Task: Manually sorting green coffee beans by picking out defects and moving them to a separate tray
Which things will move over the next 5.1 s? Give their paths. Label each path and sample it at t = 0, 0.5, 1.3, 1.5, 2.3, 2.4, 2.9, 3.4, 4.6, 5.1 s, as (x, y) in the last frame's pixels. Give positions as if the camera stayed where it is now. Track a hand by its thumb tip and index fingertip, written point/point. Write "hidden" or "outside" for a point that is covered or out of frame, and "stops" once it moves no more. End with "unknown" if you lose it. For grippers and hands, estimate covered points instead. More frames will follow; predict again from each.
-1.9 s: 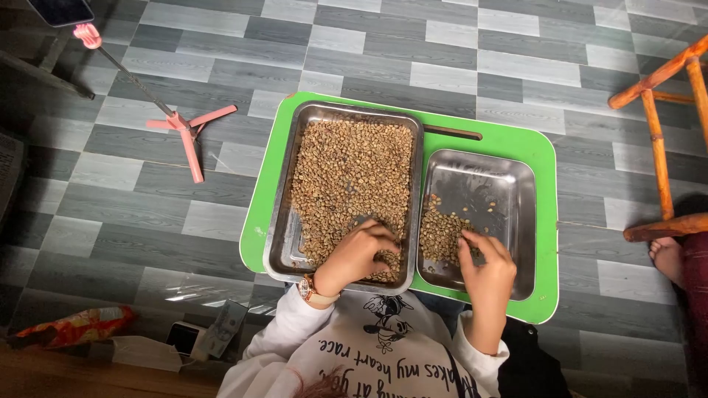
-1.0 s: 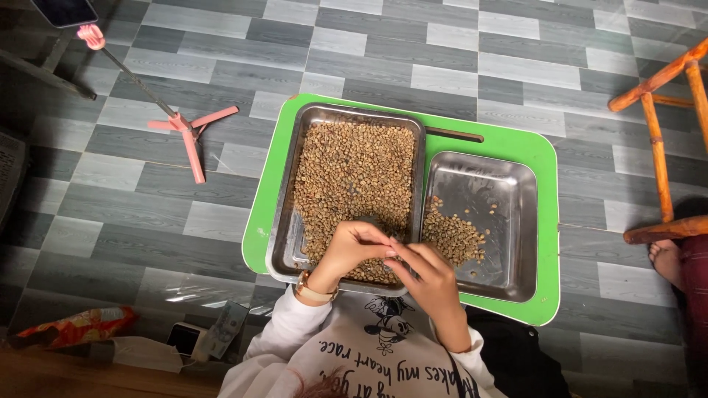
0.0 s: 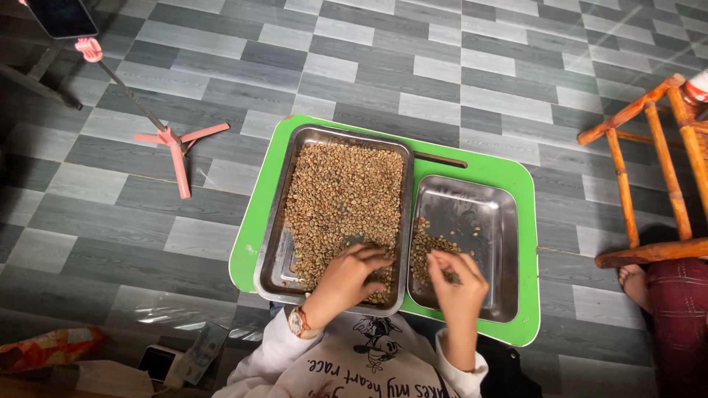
green coffee bean: hidden hidden hidden hidden hidden hidden (375, 253) (372, 247) (436, 260) hidden
left hand: (383, 289)/(393, 263) (362, 279)/(373, 279) (387, 276)/(386, 267) (385, 268)/(389, 242) (367, 265)/(370, 271) (372, 264)/(377, 262) (370, 259)/(372, 251) (366, 250)/(376, 239) (336, 277)/(359, 255) (355, 265)/(361, 262)
right hand: (433, 257)/(433, 253) (436, 269)/(445, 255) (388, 278)/(392, 273) (395, 272)/(398, 264) (436, 273)/(445, 257) (426, 270)/(433, 254) (373, 265)/(374, 249) (368, 262)/(370, 248) (438, 266)/(438, 256) (417, 267)/(423, 253)

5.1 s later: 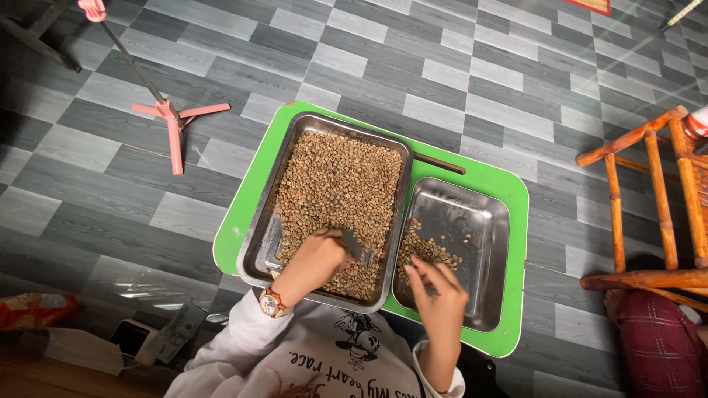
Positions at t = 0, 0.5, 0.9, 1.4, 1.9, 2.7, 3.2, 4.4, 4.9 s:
left hand: (345, 264)/(351, 261) (365, 263)/(370, 252) (367, 269)/(381, 259) (342, 272)/(360, 263) (358, 268)/(366, 266) (374, 269)/(377, 243) (367, 284)/(388, 246) (351, 270)/(355, 267) (361, 274)/(367, 265)
right hand: (408, 271)/(414, 258) (363, 274)/(366, 258) (375, 269)/(377, 256) (432, 270)/(437, 257) (414, 277)/(422, 261) (383, 277)/(384, 265) (391, 267)/(395, 253) (399, 278)/(406, 259) (368, 281)/(366, 265)

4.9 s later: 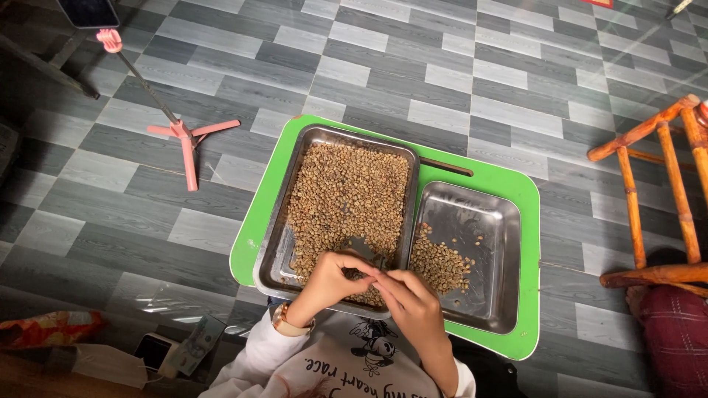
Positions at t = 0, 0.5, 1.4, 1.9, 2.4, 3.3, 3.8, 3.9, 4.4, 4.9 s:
green coffee bean: (376, 277) (373, 302) (440, 270) hidden hidden hidden hidden hidden hidden hidden
green coffee bean: hidden hidden hidden hidden (374, 276) (387, 274) (433, 267) hidden hidden hidden
left hand: (372, 281)/(378, 273) (366, 308)/(373, 298) (369, 291)/(373, 270) (368, 280)/(372, 279) (370, 278)/(372, 274) (361, 279)/(377, 259) (369, 280)/(374, 271) (366, 276)/(372, 274) (373, 276)/(374, 272) (375, 274)/(380, 263)
right hand: (380, 288)/(378, 272) (372, 315)/(372, 304) (439, 274)/(444, 270) (431, 271)/(443, 255) (373, 284)/(377, 272) (388, 281)/(389, 276) (429, 269)/(434, 269) (429, 266)/(440, 258) (373, 282)/(380, 266) (383, 278)/(386, 268)

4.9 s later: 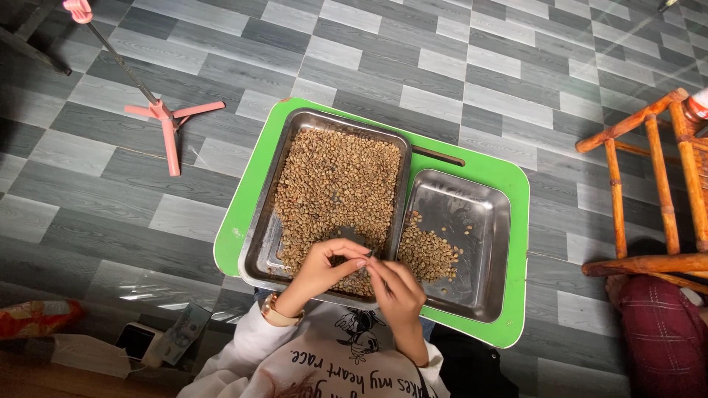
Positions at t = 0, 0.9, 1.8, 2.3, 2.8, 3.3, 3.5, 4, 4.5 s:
green coffee bean: hidden (371, 260) (386, 264) hidden hidden hidden hidden hidden hidden
green coffee bean: hidden hidden hidden hidden hidden (364, 265) (362, 270) (373, 269) (437, 263)
left hand: (363, 265)/(368, 253) (366, 260)/(371, 255) (364, 275)/(381, 245) (360, 264)/(361, 258) (359, 258)/(361, 252) (363, 273)/(355, 263) (360, 275)/(349, 264) (366, 273)/(352, 266) (338, 285)/(348, 264)
right hand: (371, 268)/(374, 258) (378, 272)/(384, 255) (389, 271)/(388, 260) (431, 265)/(423, 254) (407, 270)/(405, 257) (363, 279)/(368, 261) (361, 283)/(367, 264) (372, 276)/(377, 266) (436, 269)/(439, 259)

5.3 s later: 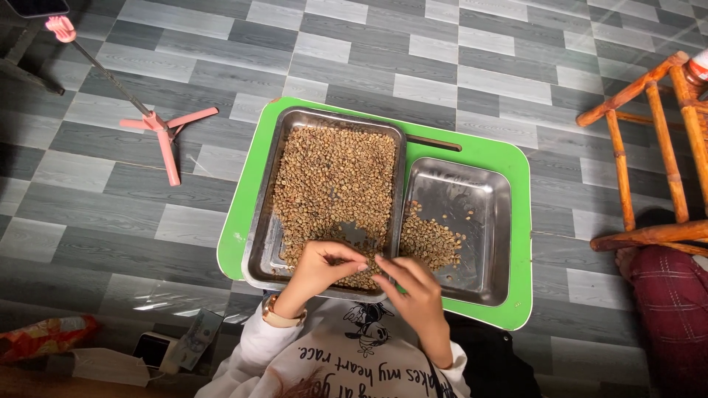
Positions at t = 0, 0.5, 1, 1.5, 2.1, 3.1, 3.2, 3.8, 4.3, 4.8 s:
green coffee bean: (367, 263) (370, 271) (423, 249) hidden hidden hidden hidden hidden hidden hidden
green coffee bean: hidden hidden hidden hidden hidden hidden hidden hidden (364, 254) (361, 269)
left hand: (361, 268)/(364, 260) (367, 276)/(364, 269) (357, 279)/(362, 253) (358, 265)/(359, 261) (364, 271)/(368, 252) (365, 282)/(366, 255) (364, 286)/(368, 256) (358, 270)/(359, 257) (356, 260)/(361, 259) (359, 275)/(362, 269)
right hand: (374, 277)/(378, 258) (368, 279)/(372, 266) (425, 251)/(424, 248) (415, 256)/(419, 244) (373, 271)/(370, 266) (370, 276)/(364, 269) (369, 278)/(363, 274) (437, 248)/(445, 237) (398, 258)/(397, 250) (363, 279)/(363, 264)

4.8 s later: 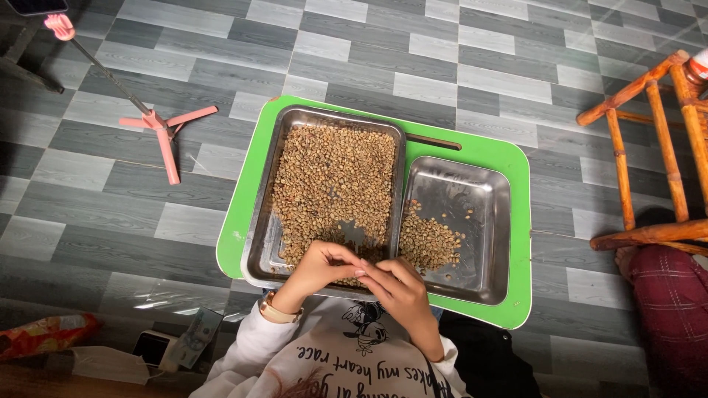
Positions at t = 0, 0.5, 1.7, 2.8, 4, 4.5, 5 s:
left hand: (359, 273)/(362, 267) (357, 273)/(370, 239) (369, 269)/(367, 262) (366, 267)/(367, 263) (365, 269)/(377, 252) (362, 267)/(368, 268) (362, 254)/(362, 253)
right hand: (363, 277)/(363, 262) (372, 269)/(372, 261) (384, 268)/(384, 257) (405, 252)/(406, 243) (388, 262)/(388, 251) (414, 251)/(415, 247) (391, 260)/(391, 252)

